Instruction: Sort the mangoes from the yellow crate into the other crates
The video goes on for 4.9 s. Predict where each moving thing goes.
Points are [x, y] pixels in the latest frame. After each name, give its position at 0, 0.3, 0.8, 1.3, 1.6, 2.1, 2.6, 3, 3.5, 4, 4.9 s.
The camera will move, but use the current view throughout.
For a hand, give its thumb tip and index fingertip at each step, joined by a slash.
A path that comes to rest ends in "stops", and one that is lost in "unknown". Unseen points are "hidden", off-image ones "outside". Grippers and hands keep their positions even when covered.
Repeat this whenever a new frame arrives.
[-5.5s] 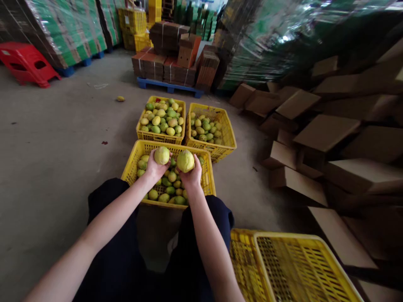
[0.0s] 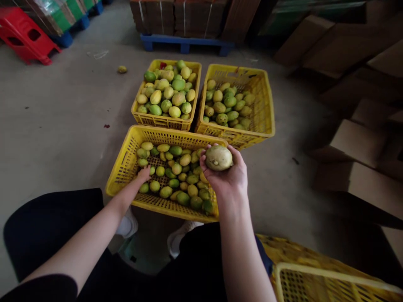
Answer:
pale olive mango: [219, 158] [212, 159] [200, 148] [180, 164] [181, 160] [175, 168] [170, 153] [177, 143] [177, 145] [168, 143] [182, 150]
bright green mango: [152, 170] [153, 170] [42, 178] hidden hidden hidden [55, 165] [57, 166] [78, 157] [65, 156] [65, 166]
right hand: [226, 144]/[219, 144] [220, 143]/[212, 145] [196, 156]/[204, 144] [161, 176]/[188, 148] [154, 171]/[184, 142] [150, 174]/[181, 145] [179, 132]/[170, 137] [194, 127]/[181, 131] [191, 130]/[177, 130] [185, 129]/[170, 131] [191, 137]/[187, 140]

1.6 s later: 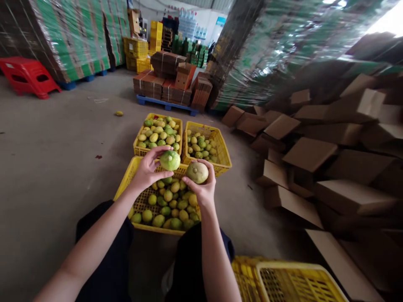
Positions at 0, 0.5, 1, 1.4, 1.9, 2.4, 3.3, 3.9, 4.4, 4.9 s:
pale olive mango: [197, 172] [196, 175] [182, 173] [183, 168] [181, 170] [179, 168] [184, 173] [189, 184] [190, 184] [182, 182]
bright green mango: [170, 160] [174, 171] [162, 166] [163, 167] [163, 165] [159, 164] [166, 166] [158, 191] [162, 191] [163, 186]
left hand: [173, 175]/[169, 151] [178, 182]/[180, 160] [157, 156]/[169, 149] [160, 154]/[165, 153] [158, 156]/[163, 150] [154, 151]/[159, 150] [161, 158]/[168, 158] [152, 167]/[153, 167] [154, 169]/[156, 168] [162, 166]/[163, 168]
right hand: [182, 179]/[197, 164] [182, 180]/[198, 164] [189, 160]/[182, 163] [194, 159]/[186, 161] [190, 160]/[182, 160] [189, 160]/[181, 160] [190, 165]/[188, 167] [197, 174]/[191, 174] [198, 174]/[191, 174] [190, 167]/[184, 171]

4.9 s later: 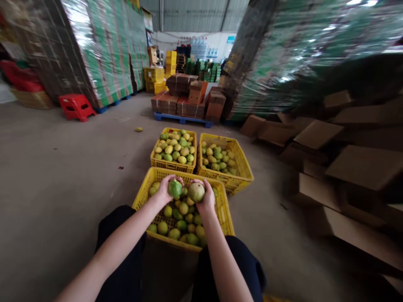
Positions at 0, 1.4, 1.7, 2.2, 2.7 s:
pale olive mango: [196, 192] [201, 183] [200, 179] [206, 184] [223, 195]
bright green mango: [175, 189] [179, 176] [182, 177] [171, 176] [162, 188]
left hand: [177, 176]/[178, 177] [184, 182]/[178, 170] [186, 187]/[179, 172] [169, 168]/[177, 165] [163, 173]/[163, 172]
right hand: [205, 177]/[198, 181] [192, 183]/[206, 177] [192, 184]/[204, 173] [219, 178]/[205, 175] [230, 184]/[224, 183]

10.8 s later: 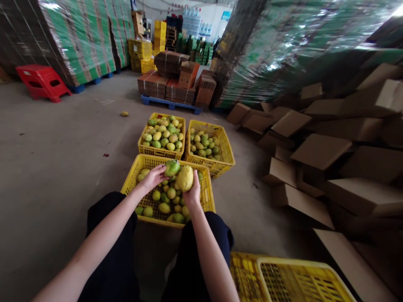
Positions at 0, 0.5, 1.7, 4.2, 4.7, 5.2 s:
large wrinkled yellow mango: [184, 178] [181, 179] [184, 172] hidden hidden [185, 201]
green blemished mango: [172, 168] [167, 170] [168, 167] [150, 129] hidden hidden
left hand: [167, 168]/[167, 168] [173, 173]/[170, 167] [171, 177]/[169, 159] [152, 124]/[151, 126] [157, 131]/[155, 128] [150, 211]/[148, 210]
right hand: [195, 169]/[186, 168] [187, 169]/[180, 170] [176, 176]/[188, 166] unknown

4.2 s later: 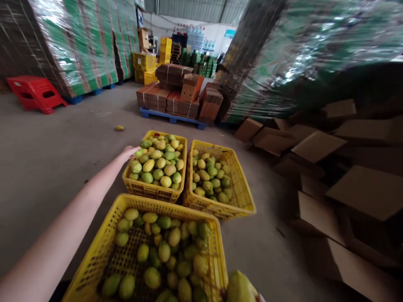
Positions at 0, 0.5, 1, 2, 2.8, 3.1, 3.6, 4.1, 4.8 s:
round yellow mango with green tip: [127, 286] [127, 286] [127, 286] [127, 286] [140, 247] [116, 240] [121, 237] [125, 245] [129, 264]
oval yellow mango: [152, 278] [152, 278] [152, 278] [152, 278] [152, 278] [152, 278] [147, 268] [174, 253] [172, 252]
left hand: [140, 148]/[139, 150] [146, 158]/[143, 155] [119, 300]/outside [117, 279]/[119, 271] [136, 254]/[143, 239] [120, 218]/[131, 226] [124, 215]/[131, 222] [123, 230]/[137, 227] [136, 289]/[133, 227]

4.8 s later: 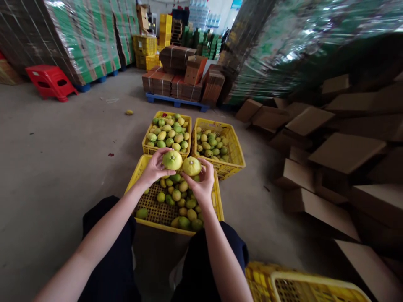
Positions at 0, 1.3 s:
left hand: [177, 172]/[170, 151] [169, 157]/[175, 153]
right hand: [184, 172]/[196, 158] [190, 164]/[189, 163]

